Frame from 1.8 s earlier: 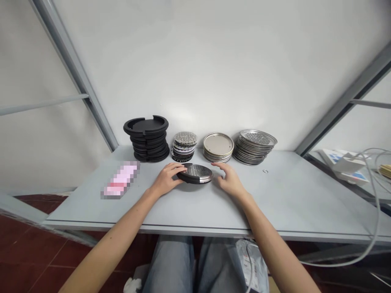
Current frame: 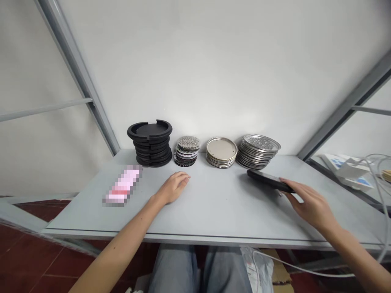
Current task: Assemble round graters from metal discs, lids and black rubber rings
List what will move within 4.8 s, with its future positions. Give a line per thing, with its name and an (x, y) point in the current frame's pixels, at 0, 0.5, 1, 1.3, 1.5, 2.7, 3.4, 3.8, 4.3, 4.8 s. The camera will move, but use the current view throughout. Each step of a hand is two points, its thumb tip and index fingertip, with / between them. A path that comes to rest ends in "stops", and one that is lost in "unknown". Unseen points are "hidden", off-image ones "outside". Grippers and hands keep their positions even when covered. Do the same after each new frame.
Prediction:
round grater with black rubber ring: (271, 181) (267, 189) (263, 189) (260, 186) (264, 186) (277, 188) stops
plain silver metal lid: (221, 148) (221, 148) (221, 148) (221, 148) (221, 148) (222, 148) (221, 148) (199, 174) (201, 182) (198, 180)
left hand: (187, 178)/(192, 179) (189, 179)/(192, 182) (188, 179)/(192, 182) (188, 180)/(191, 183) (188, 180)/(191, 183) (189, 183)/(191, 183) (191, 185)/(192, 181) (192, 183)/(189, 164) (196, 196)/(197, 188) (192, 195)/(194, 175)
right hand: (282, 192)/(277, 181) (279, 205)/(273, 195) (268, 194)/(265, 185) (246, 186)/(254, 178) (253, 192)/(260, 181) (218, 159)/(214, 157) (227, 153)/(224, 149) (210, 172)/(208, 167) (209, 174)/(206, 170) (209, 172)/(206, 170)

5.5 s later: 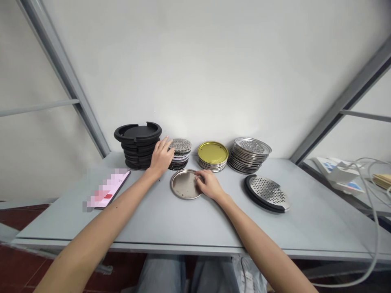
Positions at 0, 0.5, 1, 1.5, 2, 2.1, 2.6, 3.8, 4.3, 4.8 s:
small perforated metal disc: (180, 144) (180, 144) (180, 139) (180, 144) (180, 144) (180, 144) (181, 137) (195, 174) (194, 178) (190, 184)
left hand: (172, 151)/(175, 151) (175, 150)/(177, 152) (175, 141)/(178, 144) (177, 147)/(179, 147) (176, 149)/(179, 148) (176, 148)/(178, 149) (180, 137)/(181, 142) (180, 176)/(182, 171) (181, 199)/(181, 170) (182, 198)/(181, 176)
right hand: (197, 178)/(194, 176) (196, 178)/(194, 176) (197, 179)/(194, 177) (197, 179)/(194, 177) (197, 179)/(194, 178) (197, 179)/(194, 178) (197, 180)/(195, 180) (203, 169)/(202, 163) (199, 175)/(199, 166) (198, 178)/(196, 172)

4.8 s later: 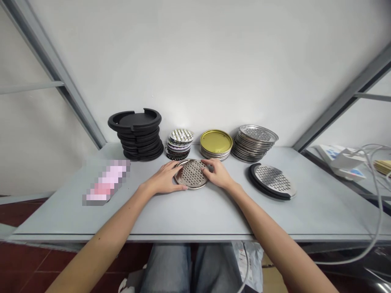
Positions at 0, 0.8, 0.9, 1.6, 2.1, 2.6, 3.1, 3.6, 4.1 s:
plain silver metal lid: (191, 174) (190, 173) (191, 174) (192, 173) (192, 172) (192, 173) (193, 173) (200, 180) (200, 181)
small perforated metal disc: (193, 173) (192, 172) (192, 172) (193, 172) (193, 172) (193, 172) (193, 172) (200, 180) (199, 181)
left hand: (186, 188)/(184, 166) (187, 187)/(184, 167) (187, 187)/(184, 166) (188, 186)/(184, 167) (189, 187)/(185, 167) (189, 186)/(184, 166) (189, 186)/(183, 167) (187, 176)/(181, 183) (193, 196)/(193, 166)
right hand: (202, 168)/(200, 162) (197, 170)/(198, 161) (197, 170)/(197, 161) (198, 181)/(198, 160) (199, 180)/(199, 163) (198, 180)/(199, 164) (197, 180)/(198, 165) (202, 170)/(201, 164) (204, 169)/(199, 169)

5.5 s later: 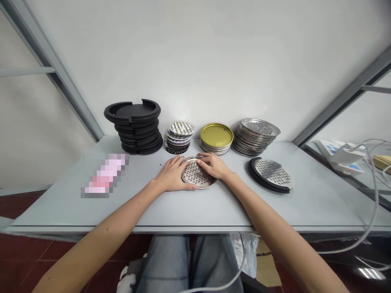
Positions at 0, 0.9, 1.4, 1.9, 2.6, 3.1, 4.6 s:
plain silver metal lid: (199, 173) (198, 172) (199, 165) stops
small perforated metal disc: (199, 173) (198, 171) (199, 165) stops
left hand: (196, 190)/(191, 161) (193, 188)/(189, 160) (193, 184)/(189, 159) (189, 174)/(187, 162) stops
right hand: (198, 162)/(195, 162) (202, 153)/(196, 159) (216, 145)/(215, 138) (249, 134)/(251, 123) (254, 133)/(252, 132) (259, 131)/(256, 130) (263, 130)/(259, 128)

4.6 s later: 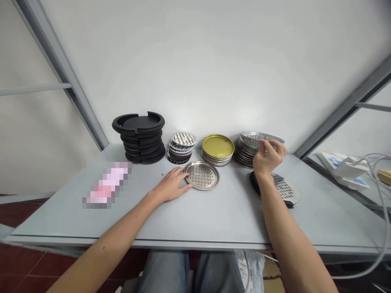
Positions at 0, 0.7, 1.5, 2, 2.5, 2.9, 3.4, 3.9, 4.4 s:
large perforated metal lid: (262, 138) (259, 133) (201, 152) (202, 163) (201, 169) (201, 173) stops
left hand: (191, 186)/(190, 175) (191, 186)/(190, 175) (191, 178)/(176, 148) (191, 180)/(185, 156) (193, 187)/(188, 165) (193, 187)/(188, 170) (194, 189)/(190, 173) (192, 189)/(188, 170) (191, 191)/(187, 173)
right hand: (264, 143)/(259, 141) (259, 140)/(255, 139) (223, 151)/(218, 150) (220, 155)/(217, 153) (216, 163)/(211, 161) (212, 167)/(211, 172) (213, 168)/(211, 173) (211, 169)/(208, 170) (213, 170)/(209, 169)

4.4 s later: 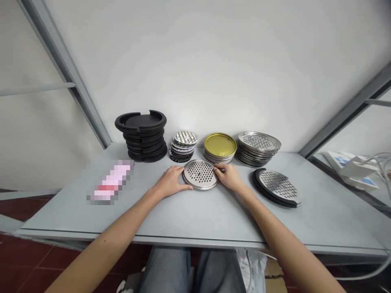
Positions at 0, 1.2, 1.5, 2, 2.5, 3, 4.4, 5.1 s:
large perforated metal lid: (201, 173) (200, 174) (201, 174) (201, 174) (202, 169) (201, 166) (202, 167) (202, 161)
left hand: (193, 189)/(189, 171) (193, 183)/(188, 167) (195, 187)/(193, 164) (195, 188)/(192, 168) (193, 178)/(191, 164) (190, 170)/(191, 159) (189, 172)/(189, 158) (186, 168)/(186, 160)
right hand: (215, 168)/(211, 167) (214, 168)/(212, 168) (208, 173)/(205, 164) (205, 180)/(204, 164) (210, 174)/(205, 165) (211, 171)/(210, 164) (212, 171)/(211, 165) (215, 168)/(215, 160)

